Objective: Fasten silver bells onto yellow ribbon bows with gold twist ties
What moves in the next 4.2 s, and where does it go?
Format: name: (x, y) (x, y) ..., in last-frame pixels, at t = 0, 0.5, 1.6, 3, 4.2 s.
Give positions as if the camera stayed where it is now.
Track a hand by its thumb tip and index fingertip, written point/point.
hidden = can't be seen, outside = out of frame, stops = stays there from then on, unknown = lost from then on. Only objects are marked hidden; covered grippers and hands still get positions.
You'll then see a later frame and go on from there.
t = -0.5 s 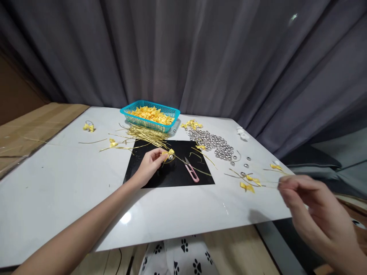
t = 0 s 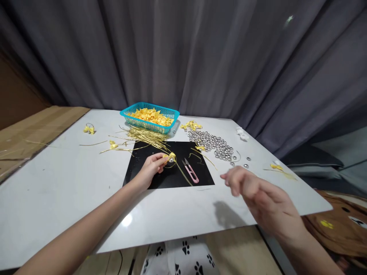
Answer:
yellow ribbon bow with silver bell: (170, 158) (175, 162) stops
long thin gold tie strand: (189, 182) (182, 180) (174, 178) stops
left hand: (171, 158)/(167, 163) (177, 161)/(173, 166) (176, 162)/(174, 167) (176, 164)/(174, 169) (176, 164)/(172, 171)
right hand: (253, 189)/(250, 204) (193, 141)/(192, 150) (183, 169)/(179, 169) (183, 167)/(183, 171) (183, 168)/(183, 171)

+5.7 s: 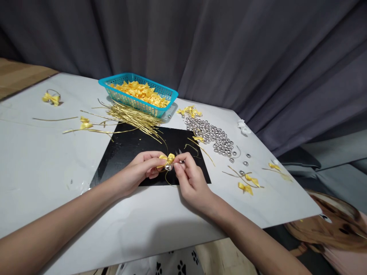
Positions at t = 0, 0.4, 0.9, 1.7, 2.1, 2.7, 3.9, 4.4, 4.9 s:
long thin gold tie strand: (166, 176) (168, 176) (169, 177) (164, 179) (177, 174) (212, 157) (176, 161) stops
left hand: (169, 161)/(161, 168) (171, 161)/(162, 169) (169, 159)/(165, 167) (173, 163)/(166, 169) (170, 164)/(166, 168) (170, 164)/(165, 168) (172, 161)/(169, 165) stops
right hand: (175, 166)/(174, 168) (176, 164)/(174, 166) (175, 166)/(173, 171) (173, 162)/(171, 165) (179, 149)/(177, 152) (296, 109)/(291, 112) (178, 163)/(175, 161) (176, 168)/(175, 168) (177, 166)/(175, 167)

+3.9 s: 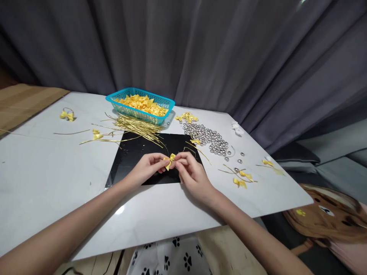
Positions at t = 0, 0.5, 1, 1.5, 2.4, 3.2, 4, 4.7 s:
right hand: (177, 162)/(175, 161) (176, 167)/(175, 168) (177, 166)/(175, 167) (178, 165)/(176, 166) (180, 168)/(179, 170) (182, 165)/(181, 167) (180, 162)/(179, 163) (178, 163)/(178, 165)

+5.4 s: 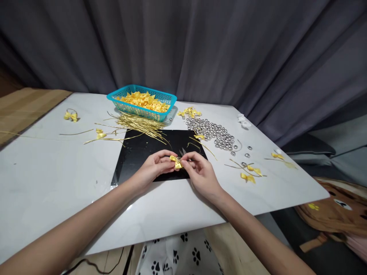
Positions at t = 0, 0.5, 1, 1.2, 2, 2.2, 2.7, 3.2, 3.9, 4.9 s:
long thin gold tie strand: (179, 158) (179, 159) (177, 157) (177, 157) (180, 163) (180, 164) (180, 166) (180, 167) (180, 169) (179, 171)
left hand: (177, 162)/(177, 157) (174, 160)/(175, 156) (176, 162)/(172, 160) (177, 161)/(172, 161) (176, 163)/(170, 161) stops
right hand: (182, 161)/(181, 162) (183, 159)/(182, 161) (182, 164)/(180, 165) (182, 163)/(180, 165) (188, 165)/(185, 168) (188, 166)/(185, 170) (186, 169)/(183, 172) (186, 169)/(183, 172) (180, 167)/(180, 170) (178, 166)/(179, 170)

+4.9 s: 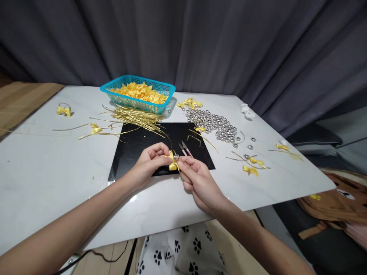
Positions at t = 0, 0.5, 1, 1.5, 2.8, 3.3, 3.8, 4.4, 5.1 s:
long thin gold tie strand: (177, 165) (176, 160) (177, 162) (176, 162) (184, 182) (183, 184) hidden hidden hidden
left hand: (174, 159)/(167, 156) (174, 159)/(168, 156) (174, 159)/(166, 157) (175, 161)/(166, 157) (174, 159)/(174, 156) (175, 159)/(172, 158) (175, 162)/(170, 161) (178, 163)/(171, 162) (177, 165)/(172, 163)

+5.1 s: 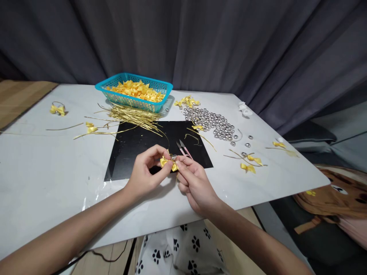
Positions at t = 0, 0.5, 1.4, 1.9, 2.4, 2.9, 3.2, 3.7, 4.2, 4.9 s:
long thin gold tie strand: hidden hidden (177, 184) (176, 185) (179, 183) (179, 181) (178, 181) (180, 183) (179, 175) (178, 164)
left hand: (174, 163)/(169, 162) (171, 167)/(171, 165) (171, 164)/(171, 161) (172, 163)/(178, 158) (172, 163)/(176, 158) (175, 164)/(177, 159) (175, 162)/(178, 158) (174, 161)/(176, 155) (173, 165)/(178, 159) (176, 166)/(178, 164)
right hand: (175, 161)/(175, 162) (174, 163)/(173, 163) (174, 164)/(174, 164) (174, 163)/(174, 162) (175, 162)/(175, 162) (176, 160)/(176, 161) (177, 161)/(176, 161) (179, 159)/(178, 159) (173, 166)/(167, 166) (170, 143)/(172, 148)

